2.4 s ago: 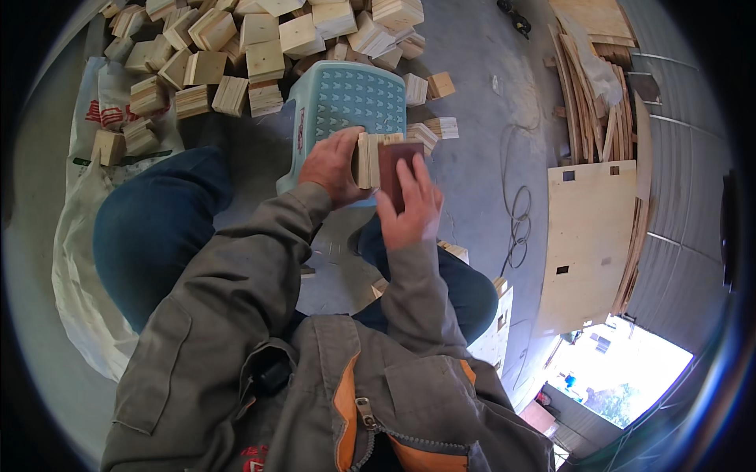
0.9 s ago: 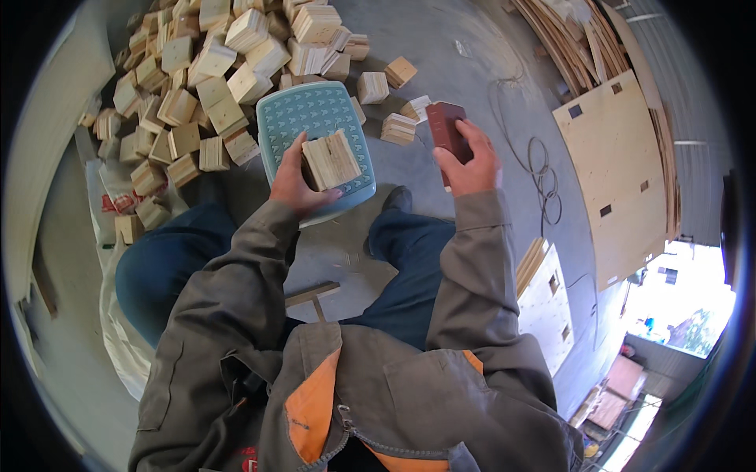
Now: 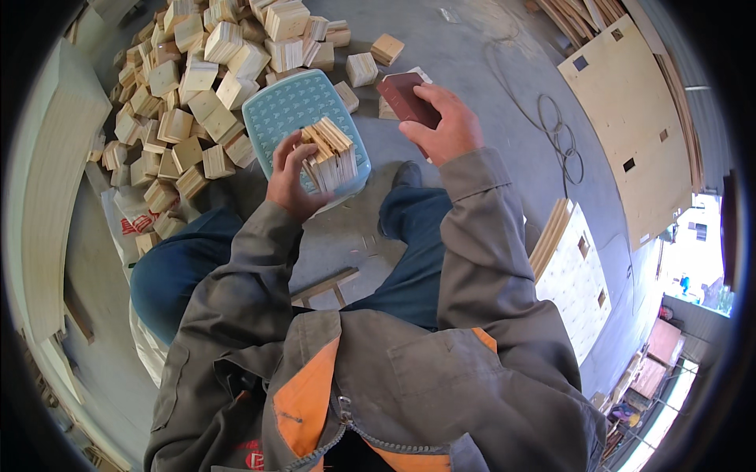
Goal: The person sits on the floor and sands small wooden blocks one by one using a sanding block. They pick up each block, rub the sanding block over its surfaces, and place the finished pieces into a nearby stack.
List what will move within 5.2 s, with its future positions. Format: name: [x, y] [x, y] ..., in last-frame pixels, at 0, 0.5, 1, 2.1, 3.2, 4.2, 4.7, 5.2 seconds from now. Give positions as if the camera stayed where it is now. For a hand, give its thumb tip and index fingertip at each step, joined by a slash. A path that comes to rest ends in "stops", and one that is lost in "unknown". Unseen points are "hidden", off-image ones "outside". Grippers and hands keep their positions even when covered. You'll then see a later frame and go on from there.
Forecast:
reddish-brown sanding block: [409, 101] [408, 106] [352, 153] [340, 166] [342, 158] [345, 163] [312, 125] [332, 140]
layered wooden block with a notch: [328, 155] [319, 151] [318, 147] [320, 143] [321, 141] [324, 138] [313, 154] [320, 146]
left hand: [326, 193]/[312, 148] [319, 189]/[292, 137] [339, 175]/[289, 129] [336, 164]/[296, 129] stops
right hand: [405, 126]/[418, 89] [408, 128]/[417, 91] [353, 185]/[353, 145] [335, 194]/[331, 158] [337, 192]/[331, 154] [346, 194]/[337, 157] [314, 153]/[303, 119] [332, 172]/[324, 137]

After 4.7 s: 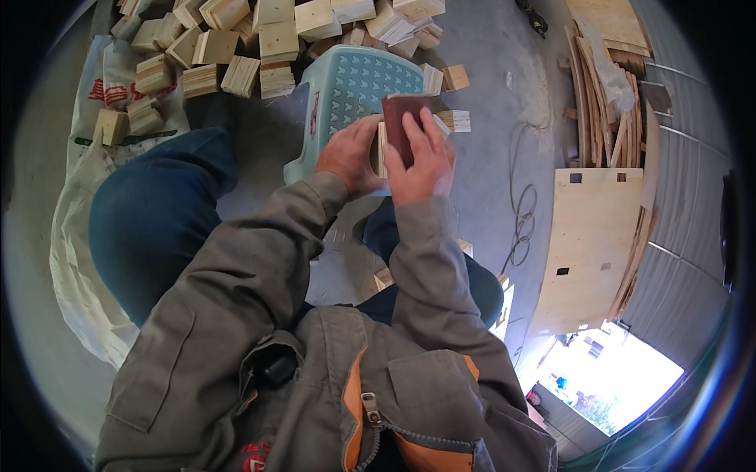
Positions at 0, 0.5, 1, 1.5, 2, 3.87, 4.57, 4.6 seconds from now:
reddish-brown sanding block: [408, 127] [416, 155] [424, 138] [431, 154] [428, 166] [428, 212] [380, 152] [372, 153]
layered wooden block with a notch: [382, 150] [391, 146] [391, 149] [396, 149] [397, 148] [400, 145] [311, 19] [304, 9]
left hand: [395, 173]/[388, 118] [392, 172]/[385, 117] [396, 170]/[386, 117] [393, 172]/[386, 118] [392, 172]/[386, 118] [387, 169]/[380, 115] [317, 37]/[297, 4] [309, 26]/outside
right hand: [387, 152]/[406, 118] [393, 181]/[412, 148] [402, 158]/[422, 127] [407, 174]/[427, 143] [407, 185]/[429, 155] [440, 211]/[437, 193] [374, 168]/[394, 144] [367, 170]/[388, 143]

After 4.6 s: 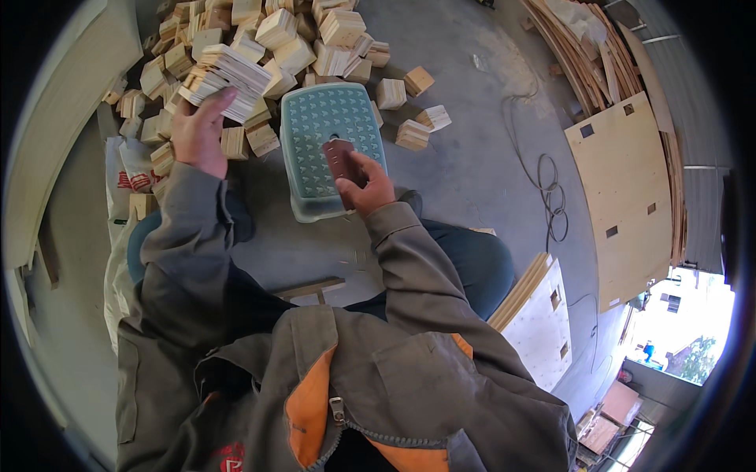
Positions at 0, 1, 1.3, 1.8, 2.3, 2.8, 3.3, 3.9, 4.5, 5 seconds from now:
reddish-brown sanding block: [344, 169] [308, 143] [410, 113] [343, 109] [360, 141] [362, 152] stops
layered wooden block with a notch: [226, 85] [205, 83] [209, 82] [224, 79] [233, 82] [258, 72] [330, 114] [375, 115] [498, 302] [462, 343]
left hand: [230, 95]/[216, 79] [185, 93]/[194, 69] [188, 93]/[201, 64] [205, 91]/[215, 61] [218, 89]/[227, 57] [246, 85]/[253, 55] [309, 117]/[336, 90] [334, 152]/[360, 99] [312, 104]/[320, 97] [289, 110]/[288, 103]
right hand: [340, 182]/[354, 155] [314, 166]/[320, 136] [394, 128]/[415, 113] [341, 130]/[353, 108] [350, 160]/[368, 131] [364, 160]/[394, 127] [350, 182]/[404, 109] [376, 172]/[441, 109] [462, 297]/[488, 295] [417, 336]/[436, 343]

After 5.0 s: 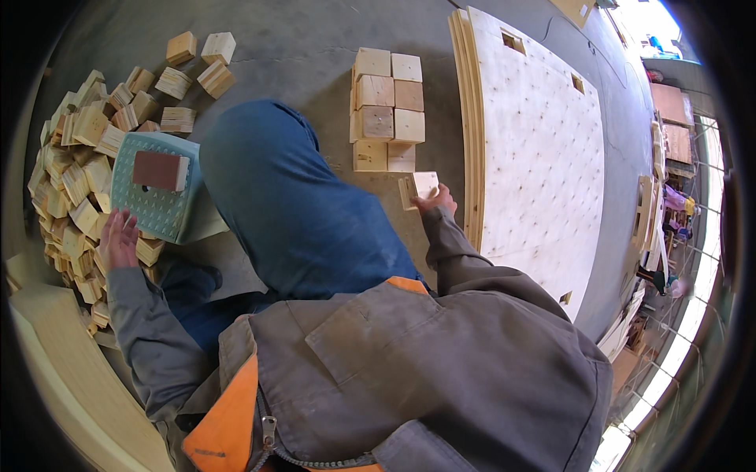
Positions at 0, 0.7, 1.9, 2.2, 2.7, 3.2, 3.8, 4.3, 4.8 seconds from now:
layered wooden block with a notch: [419, 190] [410, 148] [410, 150] [400, 148] [400, 148] hidden hidden hidden hidden
left hand: [115, 216]/[117, 207] [132, 238]/[130, 234] [145, 229]/[139, 224] [147, 227]/[140, 220] [159, 225]/[146, 213] [157, 222]/[144, 211] [76, 260]/[89, 210] [113, 217]/[121, 202] [83, 262]/[93, 209]
right hand: [411, 200]/[440, 186] [387, 173]/[428, 162] [387, 171]/[427, 162] [395, 177]/[435, 166] [409, 135]/[427, 127] [367, 23]/[381, 3] [179, 155]/[180, 131] [156, 147]/[160, 107] [163, 160]/[165, 141]

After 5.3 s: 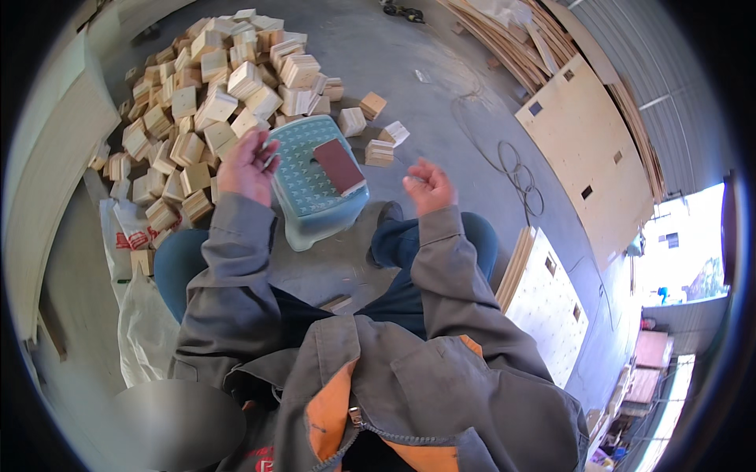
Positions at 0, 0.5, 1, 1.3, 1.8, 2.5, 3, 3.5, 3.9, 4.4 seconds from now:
reddish-brown sanding block: [339, 166] [339, 166] [339, 166] [339, 166] [339, 166] [339, 166] [339, 166] [339, 166] [336, 165] [357, 156]
layered wooden block: [379, 153] [379, 153] [379, 153] [379, 153] [377, 170] [381, 140] [308, 180] stops
left hand: [247, 135]/[255, 128] [169, 117]/[180, 108] [204, 142]/[204, 122] [228, 165]/[217, 147] [253, 172]/[236, 153] [265, 177]/[261, 144] [259, 165]/[249, 137] [265, 179]/[255, 143] [269, 194]/[262, 149] [277, 201]/[264, 152]
right hand: [403, 179]/[418, 159] [429, 160]/[449, 133] [393, 170]/[397, 140] [384, 171]/[384, 143] [381, 176]/[394, 157] [400, 136]/[395, 138] [304, 190]/[330, 152] [351, 180]/[373, 151] [342, 198]/[348, 157] [355, 189]/[372, 152]

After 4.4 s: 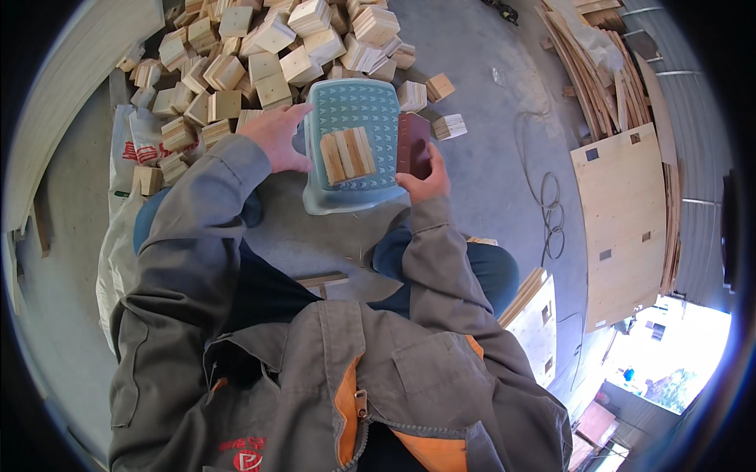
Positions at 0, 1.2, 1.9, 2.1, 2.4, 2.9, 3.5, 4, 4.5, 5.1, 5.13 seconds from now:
reddish-brown sanding block: [413, 146] [368, 105] [365, 167] [357, 142] [352, 114] [352, 172] [350, 126] [355, 139] [369, 134] [368, 149] [367, 149]
layered wooden block: [348, 155] [354, 152] [356, 146] [344, 153] [347, 154] [361, 142] [347, 157] [351, 154] [356, 152] [343, 152] [341, 152]
left hand: [307, 168]/[309, 106] [353, 181]/[332, 132] [357, 174]/[337, 134] [357, 175]/[338, 132] [356, 176]/[339, 133] [356, 166]/[343, 142] [362, 178]/[343, 131] [362, 168]/[344, 134] [355, 168]/[349, 145] [335, 144]/[337, 131] [333, 142]/[335, 130]
right hand: [397, 178]/[429, 145] [367, 127]/[384, 94] [366, 194]/[378, 162] [360, 165]/[372, 135] [349, 134]/[367, 102] [350, 201]/[360, 164] [349, 150]/[359, 117] [353, 163]/[359, 130] [365, 155]/[383, 124] [359, 175]/[369, 144] [359, 175]/[368, 144]

